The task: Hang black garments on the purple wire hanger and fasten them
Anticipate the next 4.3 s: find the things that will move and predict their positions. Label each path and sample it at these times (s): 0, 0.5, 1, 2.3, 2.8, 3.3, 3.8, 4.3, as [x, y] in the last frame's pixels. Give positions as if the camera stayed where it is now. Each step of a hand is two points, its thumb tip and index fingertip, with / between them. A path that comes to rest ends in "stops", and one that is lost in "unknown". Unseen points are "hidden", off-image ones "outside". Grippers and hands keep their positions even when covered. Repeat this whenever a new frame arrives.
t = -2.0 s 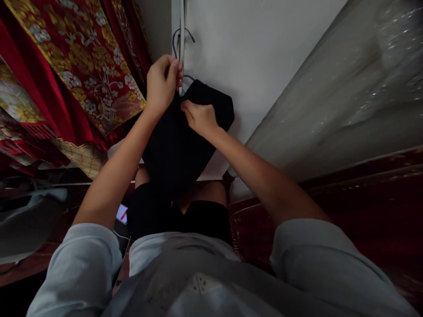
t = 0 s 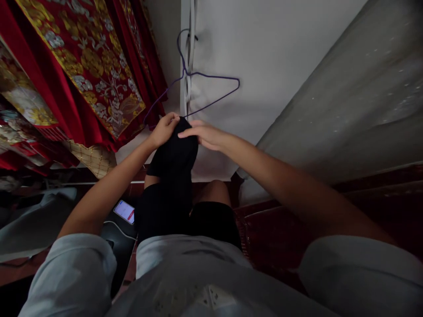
black garment: [177, 158] [195, 154] [194, 150] [199, 130] [181, 144] [164, 158] [191, 129] [195, 128]
purple wire hanger: [188, 88] [188, 88] [188, 88] [189, 69] [147, 90] [185, 103] [203, 74] [203, 74]
left hand: [180, 116]/[180, 123] [179, 165]/[179, 163] [159, 147]/[151, 152] [161, 90]/[164, 84] [160, 91]/[153, 98] [171, 98]/[163, 94] [179, 139]/[182, 128] [200, 165]/[184, 144]
right hand: [176, 129]/[181, 131] [206, 91]/[199, 98] [207, 108]/[216, 116] unknown

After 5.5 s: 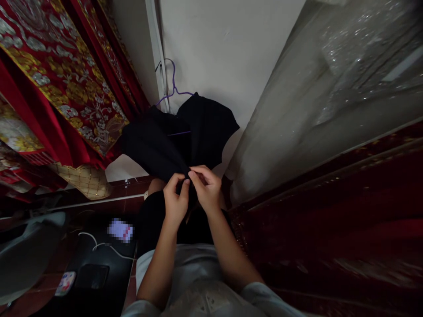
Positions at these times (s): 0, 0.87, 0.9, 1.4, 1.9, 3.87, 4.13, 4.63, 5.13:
black garment: [178, 145] [177, 144] [177, 144] [178, 150] [170, 146] [180, 159] [171, 179] [181, 170] [176, 155]
left hand: [188, 178]/[189, 182] [182, 180]/[182, 181] [182, 179]/[182, 179] [184, 106]/[182, 111] [117, 113]/[124, 123] unknown
right hand: [189, 171]/[187, 169] [177, 101]/[176, 101] [175, 102]/[175, 101] [182, 107]/[182, 101] [180, 154]/[185, 150] [185, 160]/[179, 153] [169, 170]/[167, 154] [180, 137]/[176, 130] [197, 124]/[196, 121]

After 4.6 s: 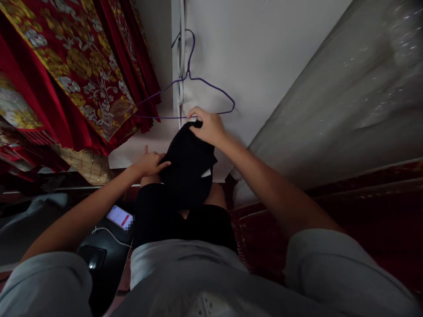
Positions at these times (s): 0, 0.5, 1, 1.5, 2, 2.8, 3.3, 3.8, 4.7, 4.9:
black garment: [188, 166] [183, 149] [186, 145] [202, 129] [191, 135] [161, 170] [167, 168] [185, 150] [201, 128] [199, 128]
purple wire hanger: [186, 92] [186, 92] [186, 92] [194, 78] [188, 76] [148, 110] [150, 126] [186, 87] stops
left hand: [171, 164]/[163, 164] [143, 143]/[143, 151] [148, 108]/[153, 104] [153, 96]/[152, 95] [143, 104]/[143, 108] [158, 134]/[162, 131] [127, 122]/[127, 110] [179, 155]/[180, 152] [198, 164]/[199, 162] [202, 159]/[204, 163]
right hand: [191, 129]/[187, 120] [211, 116]/[210, 113] [211, 121]/[216, 125] [247, 96]/[251, 94] unknown

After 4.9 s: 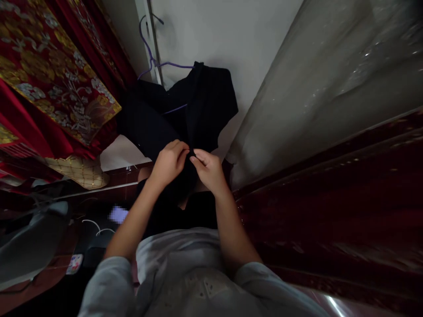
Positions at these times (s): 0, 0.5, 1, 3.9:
black garment: [180, 119] [175, 118] [169, 136] [174, 150]
left hand: [187, 150]/[189, 153] [146, 69]/[148, 72] [154, 92]/[157, 95] [170, 162]/[157, 168]
right hand: [189, 157]/[183, 153] [181, 141]/[176, 135] [159, 85]/[159, 88] [166, 110]/[165, 109]

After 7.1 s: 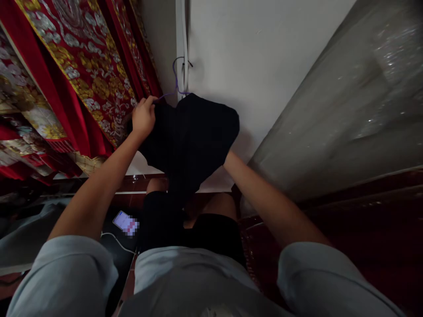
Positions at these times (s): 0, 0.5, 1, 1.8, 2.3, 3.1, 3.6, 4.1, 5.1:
black garment: [188, 139] [197, 122] [180, 146] [181, 173] [190, 140] [200, 150] [189, 144] stops
purple wire hanger: [177, 93] [172, 84] [142, 102] [178, 123] [185, 114] [198, 96] stops
left hand: [156, 107]/[161, 100] [155, 106]/[158, 101] [134, 115]/[141, 114] [158, 136]/[161, 133] [141, 138]/[143, 138] [190, 172]/[188, 171] [197, 184]/[181, 163] [190, 184]/[179, 167] [200, 182]/[182, 165]

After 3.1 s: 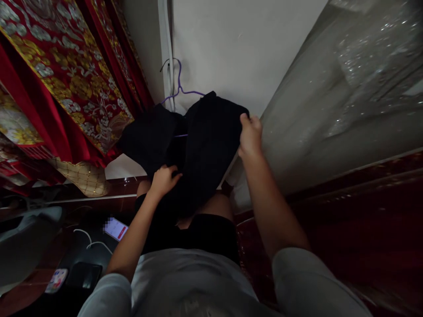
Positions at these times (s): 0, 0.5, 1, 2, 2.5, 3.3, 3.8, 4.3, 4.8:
black garment: [188, 151] [177, 146] [176, 147] [178, 146] [180, 146] [184, 154] [179, 157] [173, 144] [194, 137]
left hand: [180, 174]/[178, 173] [187, 187]/[170, 166] [180, 187]/[168, 170] [189, 184]/[171, 168] [192, 190]/[185, 174] [184, 118]/[180, 120] [185, 118]/[177, 122] [128, 114]/[129, 122] [143, 145]/[144, 149]
right hand: [241, 114]/[241, 114] [183, 181]/[188, 177] [185, 181]/[186, 182] [190, 181]/[188, 181] [190, 95]/[191, 100] [184, 116]/[184, 119] [184, 119]/[181, 121] [184, 154]/[180, 156] [187, 154]/[185, 156]

